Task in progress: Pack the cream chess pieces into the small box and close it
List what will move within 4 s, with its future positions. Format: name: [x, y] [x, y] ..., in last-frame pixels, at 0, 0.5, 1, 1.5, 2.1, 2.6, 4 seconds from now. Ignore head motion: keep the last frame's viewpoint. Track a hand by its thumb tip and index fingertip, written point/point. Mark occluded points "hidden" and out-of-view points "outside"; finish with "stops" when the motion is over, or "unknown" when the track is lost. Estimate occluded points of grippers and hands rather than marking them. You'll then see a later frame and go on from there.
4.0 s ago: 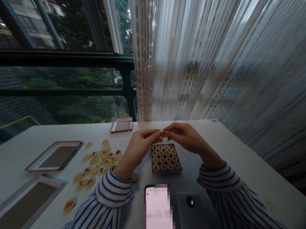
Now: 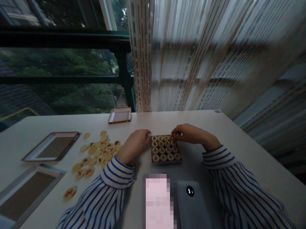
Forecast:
left hand: [150, 136]/[151, 134] [149, 136]/[150, 133] [150, 136]/[150, 133] [150, 136]/[150, 133] [150, 137]/[152, 137] [152, 138]/[155, 141] [149, 126]/[150, 123]
right hand: [175, 138]/[173, 138] [175, 137]/[172, 137] [176, 137]/[172, 137] [175, 137]/[172, 138] [175, 134]/[171, 134] [175, 135]/[172, 138] [174, 123]/[169, 121]

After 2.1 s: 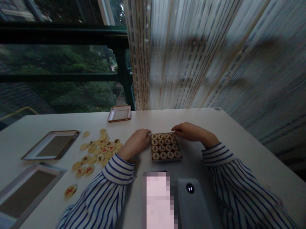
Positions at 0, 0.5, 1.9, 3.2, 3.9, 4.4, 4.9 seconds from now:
left hand: [150, 135]/[152, 135] [152, 136]/[154, 139] [148, 124]/[150, 122] [101, 120]/[105, 119] [108, 115]/[108, 115] [110, 117]/[111, 120] [107, 116]/[110, 117]
right hand: [175, 132]/[171, 132] [175, 133]/[172, 136] [174, 121]/[169, 119] [145, 115]/[143, 117] [130, 117]/[132, 114] [129, 117]/[132, 115] [129, 113]/[131, 113]

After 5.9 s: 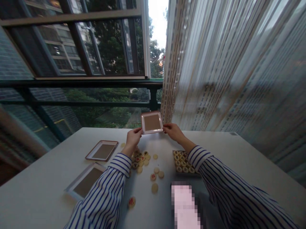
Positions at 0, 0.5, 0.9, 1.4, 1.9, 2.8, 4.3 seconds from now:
small box lid with calligraphy: [153, 123] [160, 124] [168, 126] [178, 132] [184, 138] [185, 143] [188, 142]
left hand: [144, 130]/[144, 128] [152, 131]/[150, 128] [159, 134]/[157, 130] [167, 140]/[164, 134] [172, 147]/[169, 141] [176, 155]/[170, 144] [175, 136]/[175, 133]
right hand: [163, 128]/[161, 128] [172, 131]/[171, 130] [181, 136]/[180, 134] [193, 144]/[189, 139] [199, 152]/[196, 146] [200, 159]/[196, 150] [201, 158]/[199, 150]

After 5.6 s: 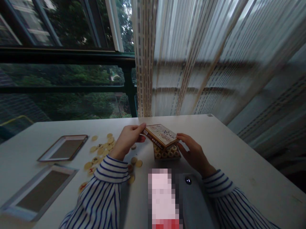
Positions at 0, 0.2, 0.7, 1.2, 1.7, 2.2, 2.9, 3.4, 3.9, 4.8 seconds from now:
small box lid with calligraphy: [161, 135] [161, 136] [162, 135] [163, 130] [171, 127] [172, 127] [172, 128] [166, 133] [167, 136] [167, 142]
left hand: [148, 124]/[148, 131] [148, 126]/[148, 131] [149, 127]/[149, 130] [148, 126]/[148, 124] [154, 127]/[154, 123] [159, 131]/[157, 127] [161, 139]/[158, 128] [157, 148]/[154, 137] [158, 151]/[153, 137] [159, 155]/[157, 142]
right hand: [180, 145]/[176, 137] [180, 145]/[176, 137] [181, 144]/[177, 136] [179, 140]/[181, 132] [179, 140]/[181, 131] [183, 138]/[186, 129] [185, 138]/[186, 127] [178, 149]/[179, 129] [180, 151]/[176, 137] [180, 155]/[175, 143]

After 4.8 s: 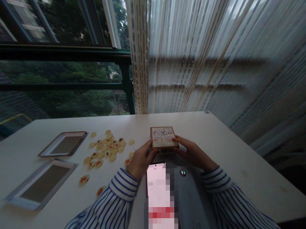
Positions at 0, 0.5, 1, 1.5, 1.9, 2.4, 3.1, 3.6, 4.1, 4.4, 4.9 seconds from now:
left hand: [156, 150]/[154, 138] [156, 151]/[155, 139] [155, 151]/[155, 141] [155, 152]/[156, 142] [155, 152]/[156, 142] [155, 153]/[156, 143] [155, 154]/[156, 144] [155, 153]/[157, 147] stops
right hand: [176, 150]/[171, 139] [175, 151]/[170, 140] [174, 151]/[169, 140] [174, 150]/[169, 140] [174, 150]/[168, 141] [174, 151]/[169, 142] [174, 152]/[169, 143] stops

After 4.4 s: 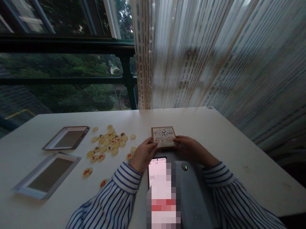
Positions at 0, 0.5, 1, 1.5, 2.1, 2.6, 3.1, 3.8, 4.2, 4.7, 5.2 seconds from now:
left hand: [158, 147]/[160, 144] [158, 146]/[160, 144] [164, 145]/[162, 133] [163, 140]/[160, 134] [154, 133]/[152, 133] [154, 135]/[158, 135] [153, 135]/[155, 133] [157, 137]/[150, 130] [158, 138]/[157, 133] [158, 139]/[156, 131] [157, 136]/[153, 129]
right hand: [176, 147]/[172, 140] [176, 146]/[171, 140] [177, 146]/[172, 140] [171, 135]/[167, 129] [175, 134]/[173, 129] [175, 137]/[171, 134] [175, 137]/[170, 134] [175, 138]/[171, 135] [175, 137]/[171, 134] [175, 137]/[170, 134] [176, 133]/[174, 131]

